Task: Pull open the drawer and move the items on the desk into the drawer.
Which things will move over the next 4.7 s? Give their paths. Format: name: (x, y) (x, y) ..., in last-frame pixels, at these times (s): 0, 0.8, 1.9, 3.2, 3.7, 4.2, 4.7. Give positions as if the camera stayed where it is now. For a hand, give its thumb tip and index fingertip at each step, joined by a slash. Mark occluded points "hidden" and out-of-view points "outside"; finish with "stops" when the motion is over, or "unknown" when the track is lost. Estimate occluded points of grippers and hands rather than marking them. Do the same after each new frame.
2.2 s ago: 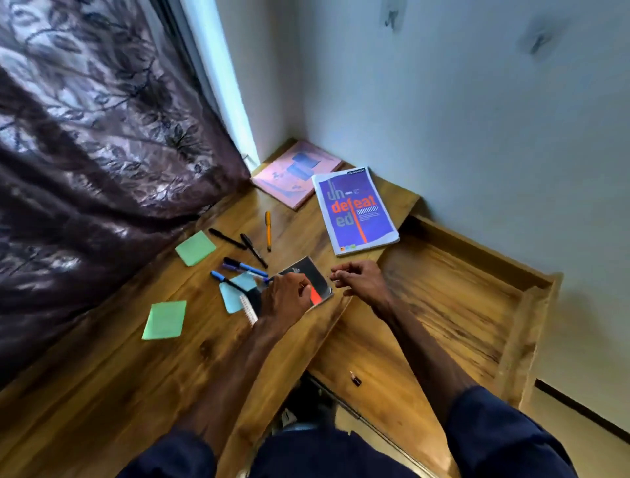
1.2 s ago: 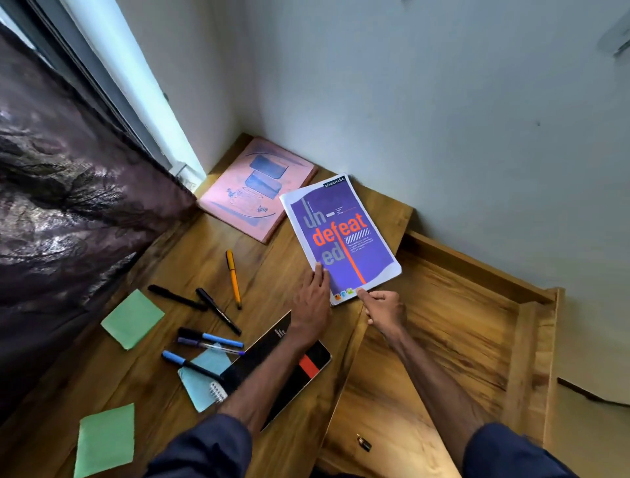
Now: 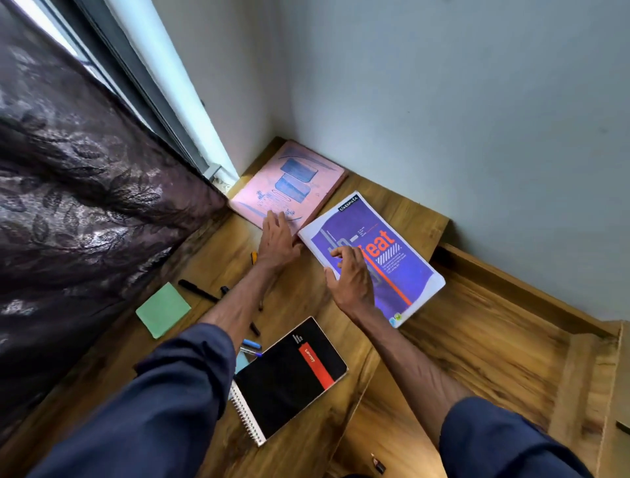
pink book: (288, 187) (277, 177) (420, 270) (504, 341) (472, 325) stops
left hand: (301, 245)/(280, 215) (261, 220)/(254, 221) (377, 263)/(377, 259) (455, 300)/(459, 291) (426, 347)/(424, 312) (433, 345)/(429, 318) (429, 346)/(431, 323)
right hand: (327, 270)/(334, 257) (315, 235)/(317, 241) (477, 311)/(478, 303) (560, 348)/(552, 362) (517, 351)/(524, 358) (494, 375)/(514, 372) (501, 378)/(518, 374)

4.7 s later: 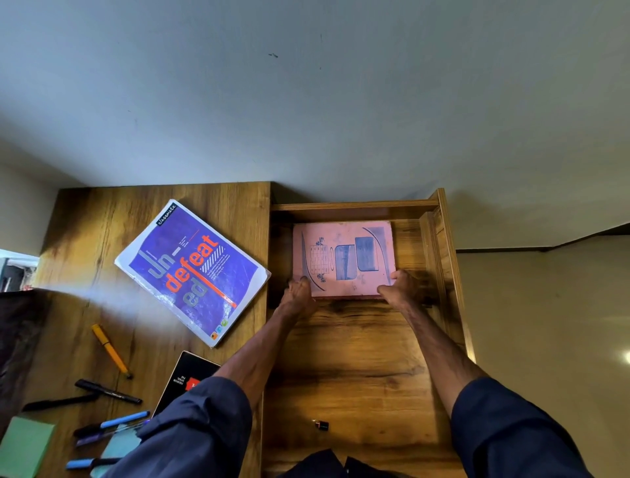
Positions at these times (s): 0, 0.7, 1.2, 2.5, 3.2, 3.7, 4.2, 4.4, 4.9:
purple "undefeated" notebook: (192, 271) (192, 271) (192, 271) (238, 264) (340, 258) (358, 269) (352, 265) (352, 264) (348, 257)
left hand: (311, 302)/(308, 280) (306, 300)/(310, 279) (199, 315)/(184, 296) (244, 296)/(245, 291) (273, 282)/(266, 272) (308, 294)/(297, 289) (313, 287)/(296, 284) (313, 284)/(294, 277) (311, 282)/(297, 275)
right hand: (378, 290)/(392, 277) (343, 284)/(349, 271) (237, 305)/(234, 295) (274, 279)/(276, 275) (394, 291)/(401, 274) (412, 287)/(416, 275) (397, 288)/(406, 282) (396, 285)/(405, 277) (393, 273)/(403, 262)

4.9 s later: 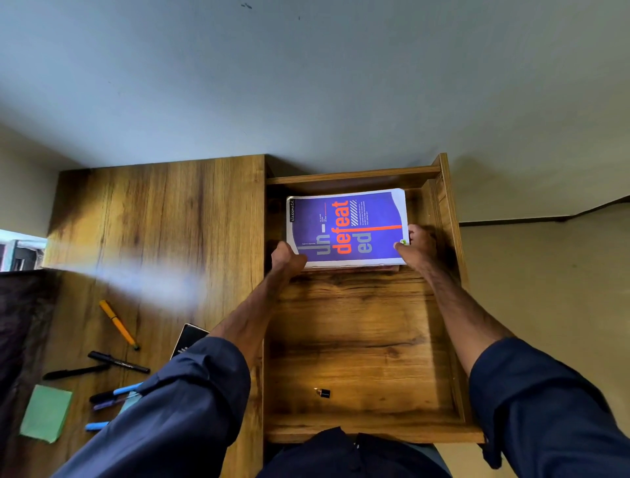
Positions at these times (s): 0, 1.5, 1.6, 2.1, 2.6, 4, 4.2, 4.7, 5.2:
black spiral notepad with red label: (189, 340) (189, 340) (189, 340) (189, 340) (189, 340) (202, 402) (207, 400) (227, 397) (226, 395)
left hand: (308, 255)/(295, 248) (311, 273)/(288, 247) (311, 275)/(294, 246) (292, 310)/(292, 292) (244, 417)/(244, 404) (212, 400)/(168, 362) (215, 397)/(176, 363) (233, 395)/(196, 357) (225, 374)/(224, 350)
right hand: (392, 244)/(403, 232) (386, 260)/(400, 241) (379, 267)/(386, 249) (335, 315)/(330, 304) (286, 393)/(276, 392) (242, 406)/(230, 385) (244, 393)/(231, 382) (273, 379)/(265, 378) (243, 377)/(245, 366)

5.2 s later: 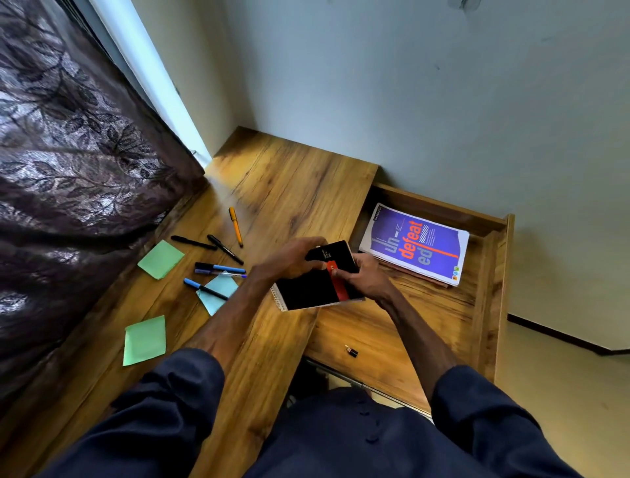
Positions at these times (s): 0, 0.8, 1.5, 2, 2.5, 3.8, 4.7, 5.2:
black spiral notepad with red label: (316, 279) (385, 281) (381, 295) (381, 297) (381, 296) (386, 285) stops
left hand: (324, 263)/(327, 251) (362, 253)/(359, 250) (363, 279)/(354, 274) (360, 284)/(357, 276) (361, 281)/(356, 273) (300, 287)/(304, 280) (203, 341)/(207, 337) (217, 344)/(223, 338)
right hand: (334, 271)/(336, 267) (424, 296)/(419, 284) (416, 294)/(414, 293) (413, 306)/(422, 298) (409, 307)/(418, 299) (322, 280)/(315, 277) (232, 336)/(232, 335) (247, 333)/(245, 336)

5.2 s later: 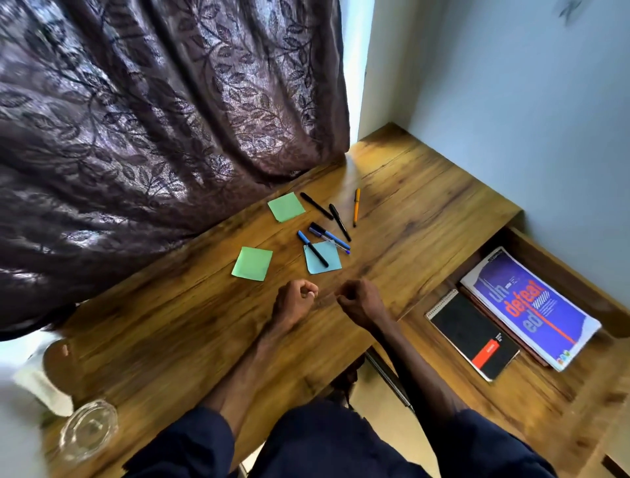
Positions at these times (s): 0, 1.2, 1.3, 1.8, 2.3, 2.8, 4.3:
blue sticky note pad: (323, 256) (321, 256) (321, 256) (311, 264) (312, 267) (316, 273) (500, 349)
green sticky note pad: (252, 263) (252, 263) (252, 263) (252, 263) (251, 261) (258, 263) (457, 317)
black pen with light blue cap: (313, 248) (321, 237) stops
left hand: (311, 295)/(318, 293) (306, 272)/(313, 260) (307, 274)/(312, 261) (290, 277)/(296, 275) (267, 273)/(274, 271) (264, 276)/(239, 254) (449, 307)/(447, 305)
right hand: (341, 299)/(338, 301) (343, 253)/(341, 257) (343, 248)/(342, 255) (325, 270)/(320, 268) (311, 270)/(318, 250) (312, 272)/(325, 256) (502, 364)/(509, 357)

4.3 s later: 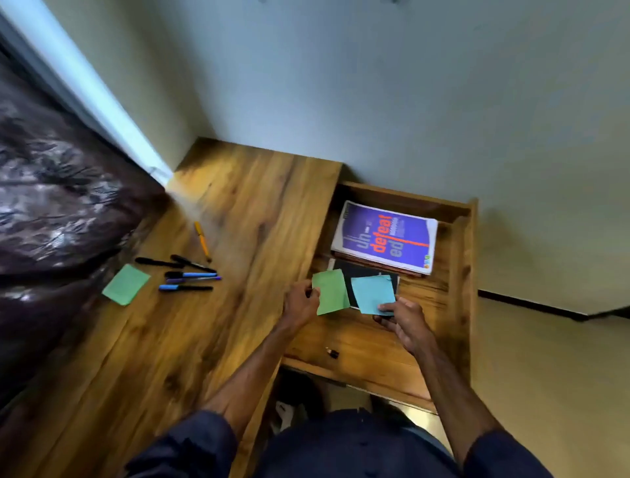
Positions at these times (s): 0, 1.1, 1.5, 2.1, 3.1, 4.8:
blue sticky note pad: (373, 295) (440, 314) (436, 322) (434, 324) (426, 330) (379, 320)
green sticky note pad: (330, 292) (424, 296) (422, 299) (426, 296) (422, 293) (422, 293)
left hand: (317, 289)/(316, 287) (410, 295)/(410, 283) (402, 307)/(417, 289) (410, 300)/(421, 287) (380, 327)/(389, 327) (189, 316)/(194, 308)
right hand: (378, 309)/(381, 298) (437, 329)/(442, 322) (435, 333)/(440, 329) (433, 337)/(439, 332) (398, 351)/(409, 329) (227, 288)/(225, 277)

